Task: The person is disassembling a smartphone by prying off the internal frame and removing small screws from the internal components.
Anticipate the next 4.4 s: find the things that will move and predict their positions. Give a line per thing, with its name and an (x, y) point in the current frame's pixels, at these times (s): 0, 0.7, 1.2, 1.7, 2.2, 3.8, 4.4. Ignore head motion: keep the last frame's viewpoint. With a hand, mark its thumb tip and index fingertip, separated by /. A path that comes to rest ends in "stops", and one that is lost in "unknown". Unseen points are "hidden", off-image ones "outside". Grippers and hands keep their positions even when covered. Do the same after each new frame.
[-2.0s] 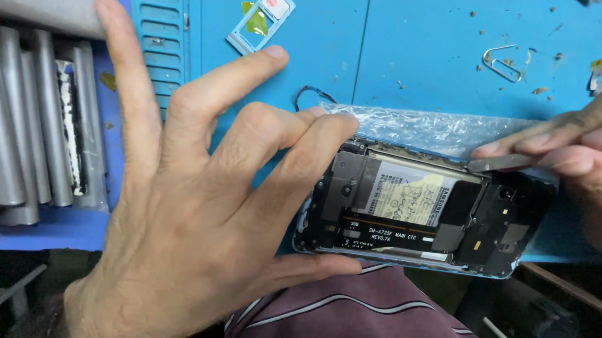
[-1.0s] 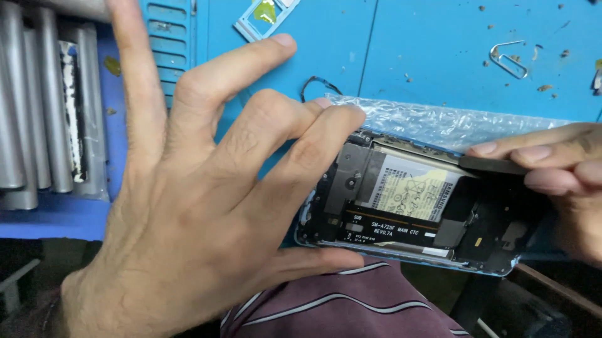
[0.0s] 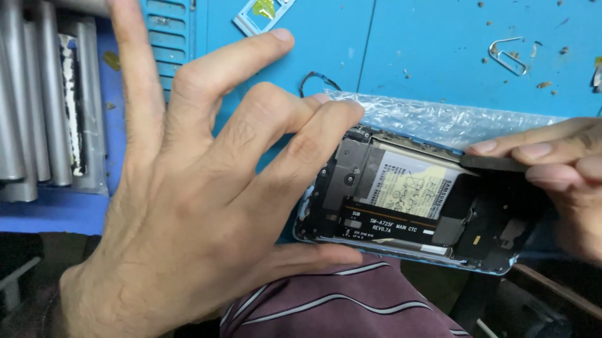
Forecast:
metal pry tool: (515, 166) (518, 164) (517, 164) (521, 161) (531, 161) (562, 106) (590, 13)
opened smartphone: (421, 200) (425, 199) (423, 199) (422, 199) (425, 198) (421, 209) (422, 216)
left hand: (364, 269)/(315, 119) (370, 269)/(320, 119) (369, 269)/(320, 118) (371, 268)/(321, 118) (372, 269)/(326, 119) (386, 273)/(339, 114) (364, 273)/(337, 118)
right hand: (569, 159)/(529, 154) (563, 155)/(534, 154) (568, 155)/(531, 155) (562, 154)/(532, 154) (573, 156)/(540, 153) (494, 137)/(478, 120) (551, 26)/(547, 40)

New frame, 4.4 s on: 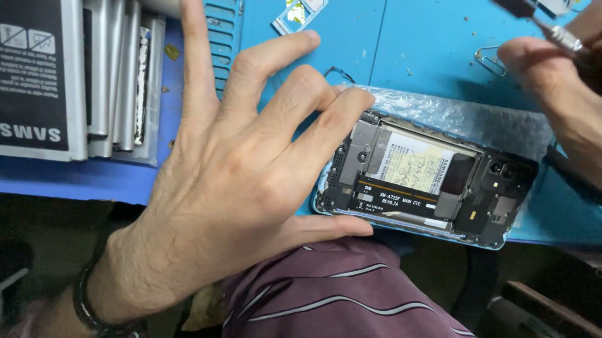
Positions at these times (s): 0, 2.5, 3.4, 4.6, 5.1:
metal pry tool: (557, 34) (501, 158) (490, 152) (494, 158) (493, 157)
opened smartphone: (425, 180) hidden (392, 178) (402, 177) (401, 178)
right hand: (526, 45)/(523, 56) (536, 168)/(517, 155) (530, 150)/(502, 146) (527, 162)/(507, 150) (534, 152)/(513, 150)

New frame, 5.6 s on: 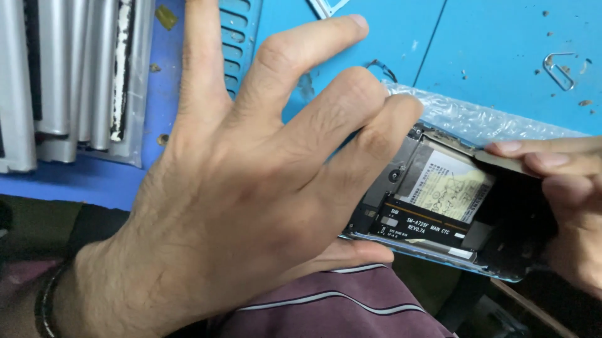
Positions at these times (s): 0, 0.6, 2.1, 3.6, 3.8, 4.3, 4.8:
metal pry tool: (519, 166) (525, 169) (511, 167) hidden (513, 125) (470, 85) outside
opened smartphone: (447, 200) (447, 200) (443, 201) (464, 206) (476, 229) (507, 236) (502, 256)
left hand: (387, 262)/(371, 109) (381, 261)/(367, 109) (374, 258)/(371, 113) (379, 259)/(401, 95) (383, 269)/(412, 106) (407, 283)/(408, 103) (410, 295)/(423, 131)
right hand: (573, 173)/(539, 160) (582, 164)/(550, 165) (540, 171)/(522, 162) (572, 115)/(524, 92) (464, 175)/(460, 125) (480, 111)/(501, 105) outside

